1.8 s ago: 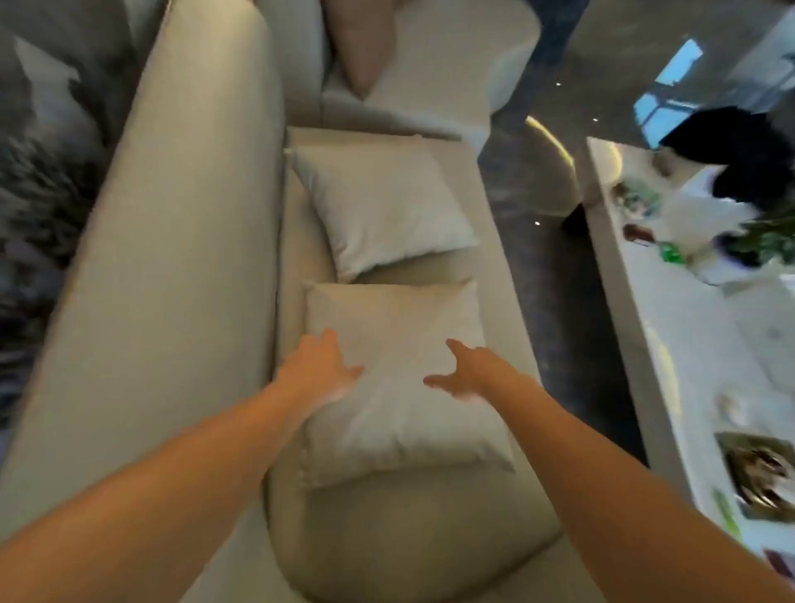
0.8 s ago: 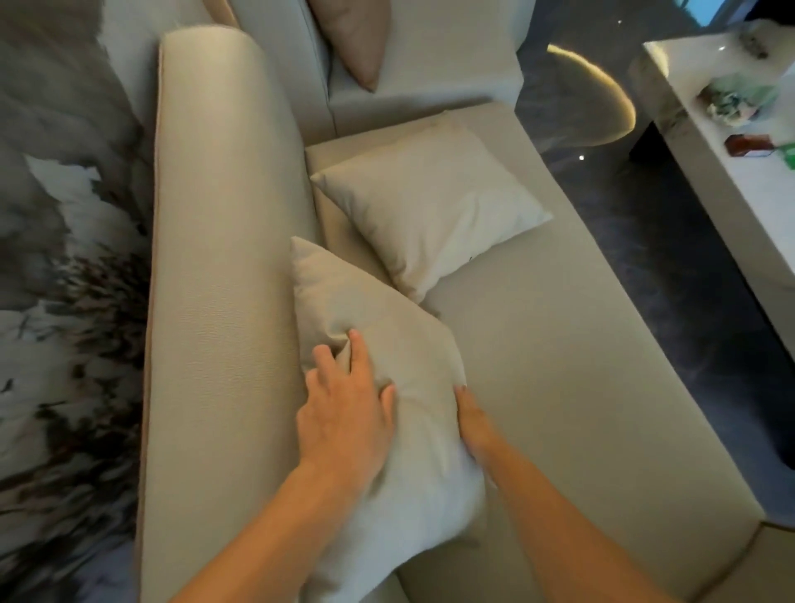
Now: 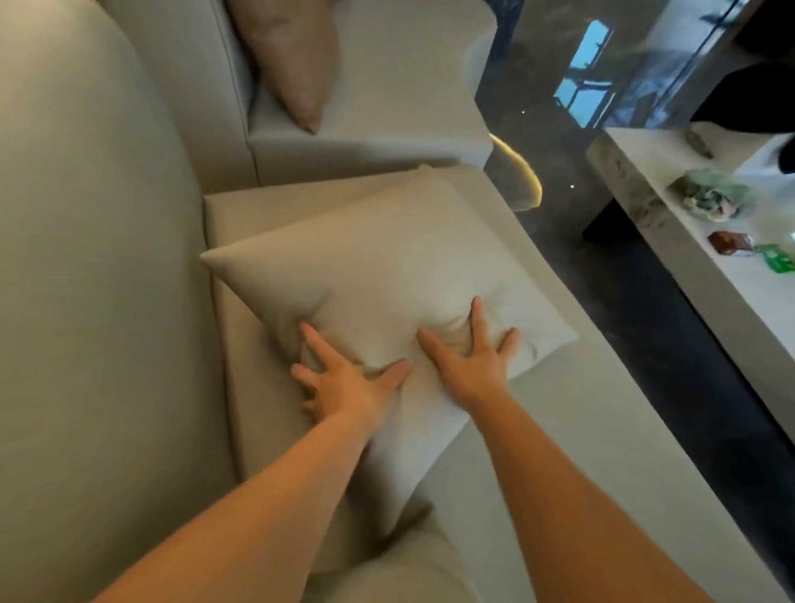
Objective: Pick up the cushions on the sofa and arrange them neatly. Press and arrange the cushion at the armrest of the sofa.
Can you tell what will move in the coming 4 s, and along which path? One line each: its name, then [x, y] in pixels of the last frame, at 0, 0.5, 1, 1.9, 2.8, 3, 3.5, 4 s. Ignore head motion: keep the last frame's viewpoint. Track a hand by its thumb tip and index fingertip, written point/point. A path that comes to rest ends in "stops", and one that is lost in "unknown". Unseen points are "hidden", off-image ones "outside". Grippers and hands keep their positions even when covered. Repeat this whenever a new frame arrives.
beige square cushion: [391, 298] [372, 211] [228, 192] [269, 196] stops
cream curved sofa section: [435, 510] [435, 510] [435, 510] [435, 510] outside outside outside outside
left hand: [409, 365]/[301, 327] [383, 223]/[339, 110] [151, 340]/[151, 243] unknown
right hand: [418, 332]/[474, 299] [402, 259]/[432, 274] [228, 344]/[230, 337] unknown

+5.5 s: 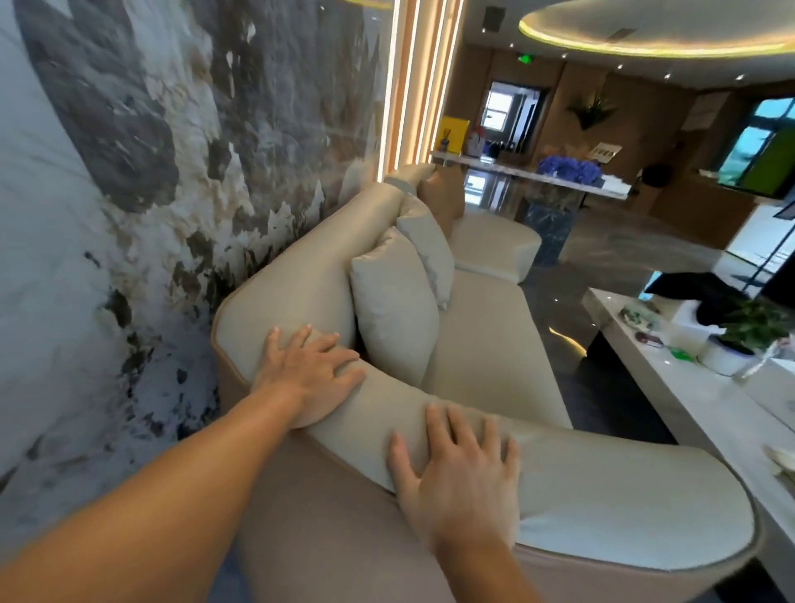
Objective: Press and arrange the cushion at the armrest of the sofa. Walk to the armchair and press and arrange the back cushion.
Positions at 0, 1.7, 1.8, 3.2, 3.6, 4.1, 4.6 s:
cream curved sofa section: [450, 373] [637, 59] [637, 59] hidden hidden hidden hidden
left hand: [362, 364]/[360, 350] outside outside unknown
right hand: [393, 440]/[426, 412] [737, 1]/[724, 55] outside unknown

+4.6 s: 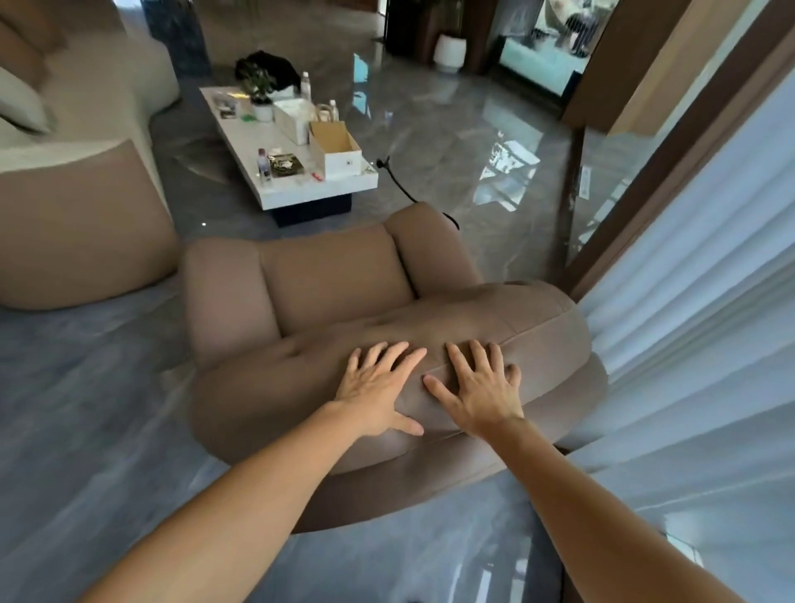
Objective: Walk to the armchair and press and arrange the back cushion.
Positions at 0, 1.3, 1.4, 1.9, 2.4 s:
brown leather armchair: [373, 348] [170, 246] [159, 240] [109, 203] [82, 191]
left hand: [423, 433]/[422, 346] [61, 250]/[151, 215] [52, 235]/[141, 205] [44, 185]/[116, 168] [48, 203]/[107, 201]
right hand: [428, 375]/[450, 344] [58, 239]/[141, 248] [51, 228]/[121, 240] [26, 176]/[83, 183] [41, 240]/[92, 244]

